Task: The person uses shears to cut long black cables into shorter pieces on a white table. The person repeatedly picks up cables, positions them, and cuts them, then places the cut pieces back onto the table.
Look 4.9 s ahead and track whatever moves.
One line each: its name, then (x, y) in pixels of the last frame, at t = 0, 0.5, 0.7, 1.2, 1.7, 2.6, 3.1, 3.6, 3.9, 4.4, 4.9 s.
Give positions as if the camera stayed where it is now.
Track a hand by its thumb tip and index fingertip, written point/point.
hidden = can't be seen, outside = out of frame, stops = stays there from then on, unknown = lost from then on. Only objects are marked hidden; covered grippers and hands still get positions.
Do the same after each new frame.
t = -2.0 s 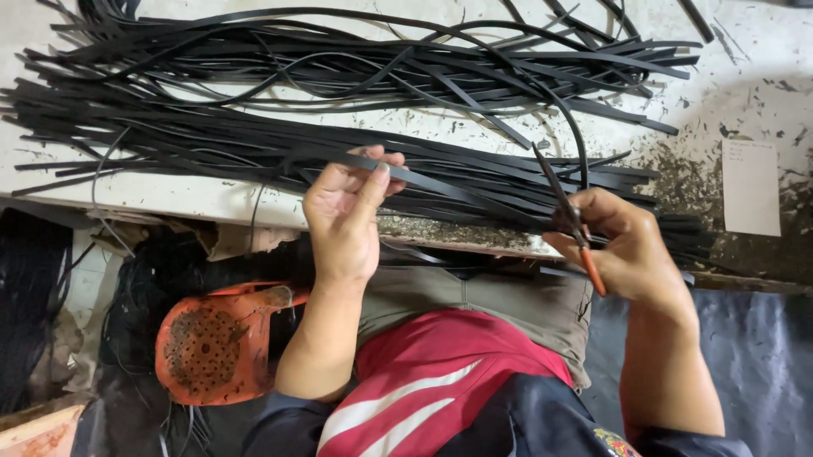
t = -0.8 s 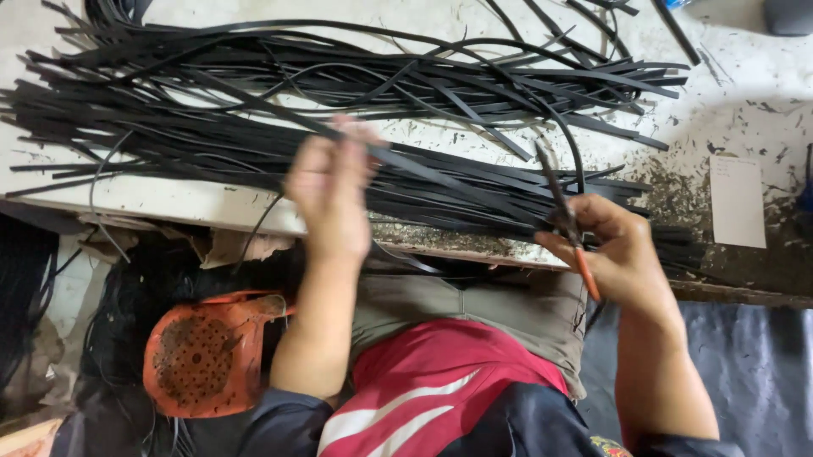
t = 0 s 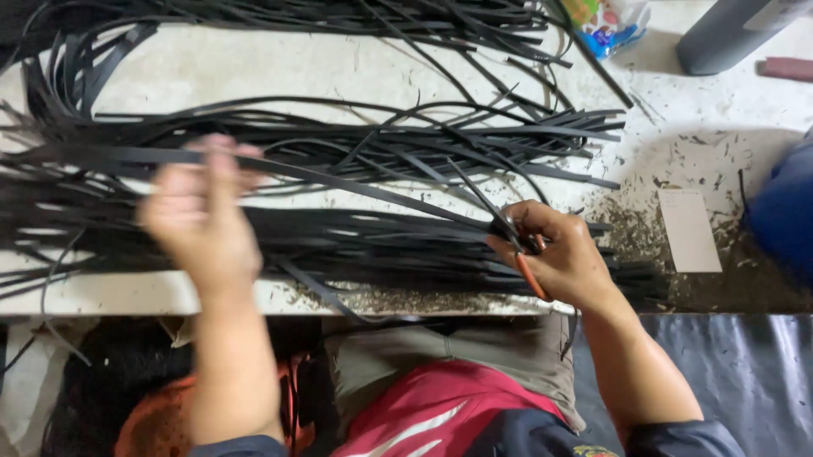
orange-handled shears: (507, 230) (527, 86) (484, 88) (466, 134) (481, 141) (500, 246) (444, 292) (435, 304) (439, 304) (471, 310) (547, 271)
long flat black strip: (273, 168) (246, 31) (251, 43) (323, 130) hidden hidden hidden hidden hidden hidden hidden
long flat black strip: hidden hidden hidden hidden hidden hidden hidden (337, 336) (384, 327) (416, 326) (465, 284)
left hand: (218, 146)/(231, 163) (0, 31)/(15, 28) (33, 49)/(21, 42) (273, 133)/(248, 94) (448, 233)/(446, 223) (442, 266)/(440, 245) (366, 332)/(353, 348) (373, 347)/(361, 339) (390, 360)/(383, 352) (444, 336)/(444, 322) (475, 296)/(482, 288)
right hand: (490, 243)/(508, 235) (493, 111)/(511, 93) (466, 111)/(473, 87) (472, 156)/(470, 133) (475, 156)/(485, 128) (483, 270)/(492, 237) (437, 314)/(440, 288) (425, 323)/(430, 299) (434, 330)/(432, 294) (445, 333)/(449, 306) (503, 285)/(520, 260)

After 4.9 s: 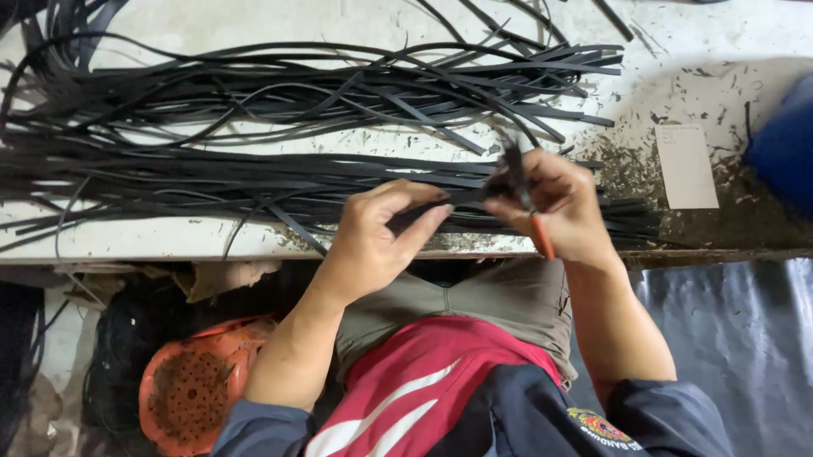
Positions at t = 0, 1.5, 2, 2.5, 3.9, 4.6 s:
orange-handled shears: (522, 190) (545, 148) (532, 151) (537, 152) (487, 216) (495, 210)
long flat black strip: (438, 202) (452, 204) (472, 195) (475, 202) (437, 240) (426, 241)
left hand: (444, 208)/(449, 200) (448, 214)/(450, 200) (462, 215)/(474, 224) (464, 221)/(473, 221) (439, 245)/(444, 241) (439, 247)/(432, 238)
right hand: (479, 208)/(495, 181) (503, 175)/(515, 167) (487, 174)/(503, 161) (491, 172)/(509, 161) (473, 244)/(474, 217) (478, 240)/(483, 211)

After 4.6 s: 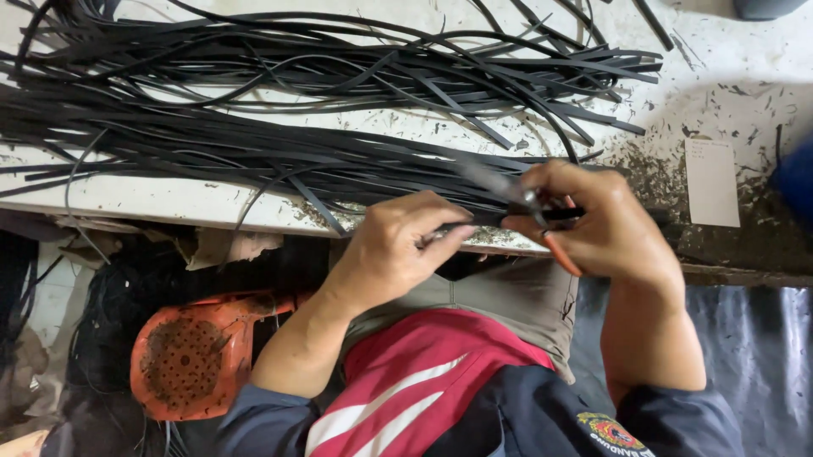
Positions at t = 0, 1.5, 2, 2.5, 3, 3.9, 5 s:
orange-handled shears: (530, 201) (599, 116) (596, 21) (443, 49) (427, 68) (398, 63) (401, 67)
long flat black strip: (457, 225) (400, 130) (347, 9) (337, 40) (312, 66) (273, 95) (172, 20)
left hand: (472, 232)/(466, 222) (399, 140)/(391, 126) (336, 3)/outside (339, 46)/(330, 33) (292, 68)/(289, 55) (252, 85)/(241, 71) (161, 25)/(145, 20)
right hand: (508, 230)/(518, 201) (564, 143)/(584, 117) (558, 56)/(597, 6) (431, 73)/(445, 43) (431, 84)/(423, 53) (395, 88)/(400, 55) (394, 91)/(408, 58)

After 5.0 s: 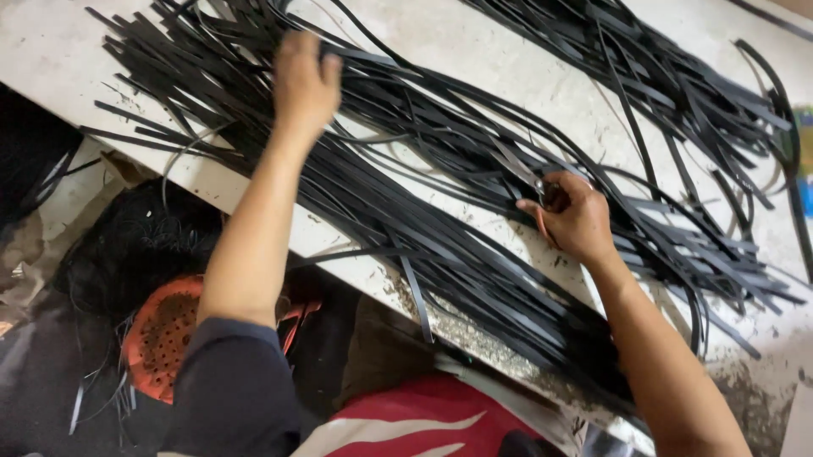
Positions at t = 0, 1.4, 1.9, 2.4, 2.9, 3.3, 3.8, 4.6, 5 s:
orange-handled shears: (537, 188) (574, 377) (673, 429) (680, 438) (690, 431) (712, 395) (706, 367) (778, 360) (704, 346)
long flat black strip: (413, 282) (521, 349) (543, 372) (626, 426) (646, 426) (599, 379) (604, 385) (569, 376) (557, 362)
left hand: (331, 55)/(318, 43) (508, 340)/(512, 328) (553, 386)/(558, 376) (612, 442)/(628, 428) (659, 437)/(677, 436) (596, 395)/(614, 393) (605, 402)/(616, 402) (558, 385)/(563, 378) (538, 369)/(543, 369)
right hand: (521, 207)/(547, 182) (535, 390)/(556, 359) (626, 440)/(650, 419) (631, 439)/(663, 411) (644, 431)/(674, 414) (653, 388)/(689, 371) (659, 371)/(673, 352) (722, 338)/(755, 348) (666, 333)/(712, 355)

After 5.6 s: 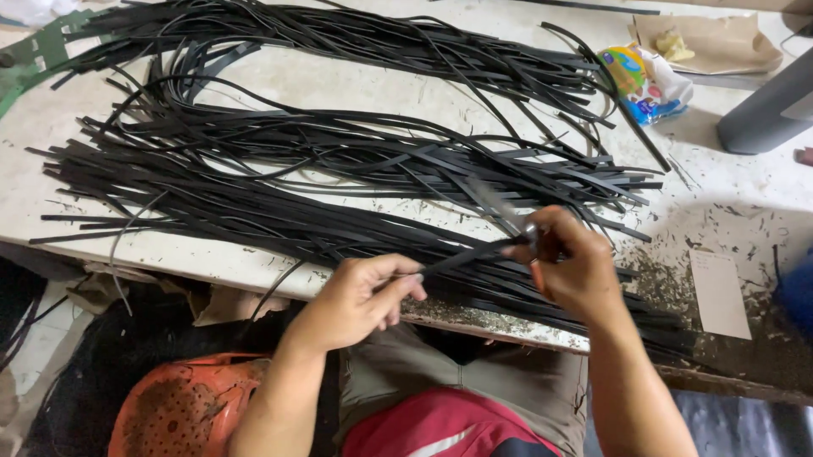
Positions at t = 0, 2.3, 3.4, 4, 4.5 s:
orange-handled shears: (527, 234) (468, 165) (467, 157) (467, 225) (463, 246)
long flat black strip: (434, 268) (340, 160) hidden hidden hidden
left hand: (411, 282)/(428, 281) (248, 116)/(237, 105) (322, 182)/(314, 159) (308, 259)/(307, 242) (340, 269)/(338, 270)
right hand: (503, 259)/(516, 228) (458, 181)/(471, 162) (456, 173)/(471, 156) (458, 241)/(469, 217) (452, 262)/(468, 247)

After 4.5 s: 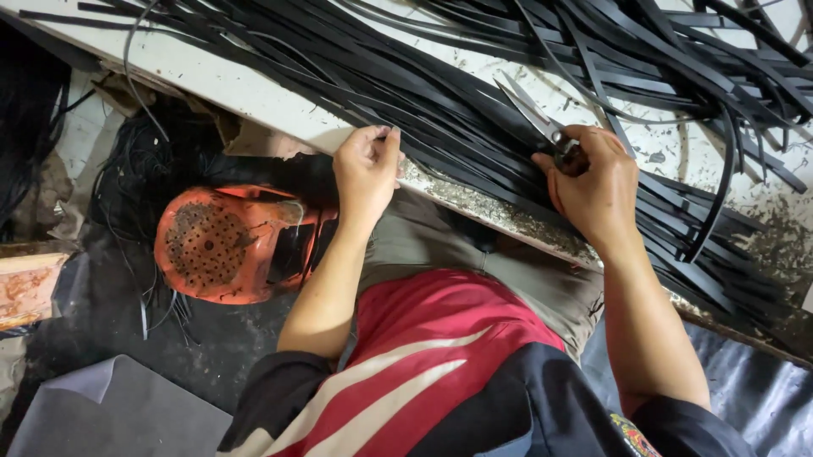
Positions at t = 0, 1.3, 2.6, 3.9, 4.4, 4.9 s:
orange-handled shears: (559, 140) (505, 170) (535, 194) (525, 198) stops
long flat black strip: (379, 137) (362, 128) (382, 142) (390, 142) stops
left hand: (398, 134)/(394, 134) (388, 134)/(387, 129) (430, 162)/(433, 163) (443, 171)/(447, 172) (455, 177)/(456, 180) (449, 168)/(447, 163)
right hand: (536, 156)/(565, 143) (500, 190)/(511, 161) (506, 219)/(530, 181) (502, 225)/(521, 190) (505, 225)/(524, 197) (505, 223)/(511, 200)

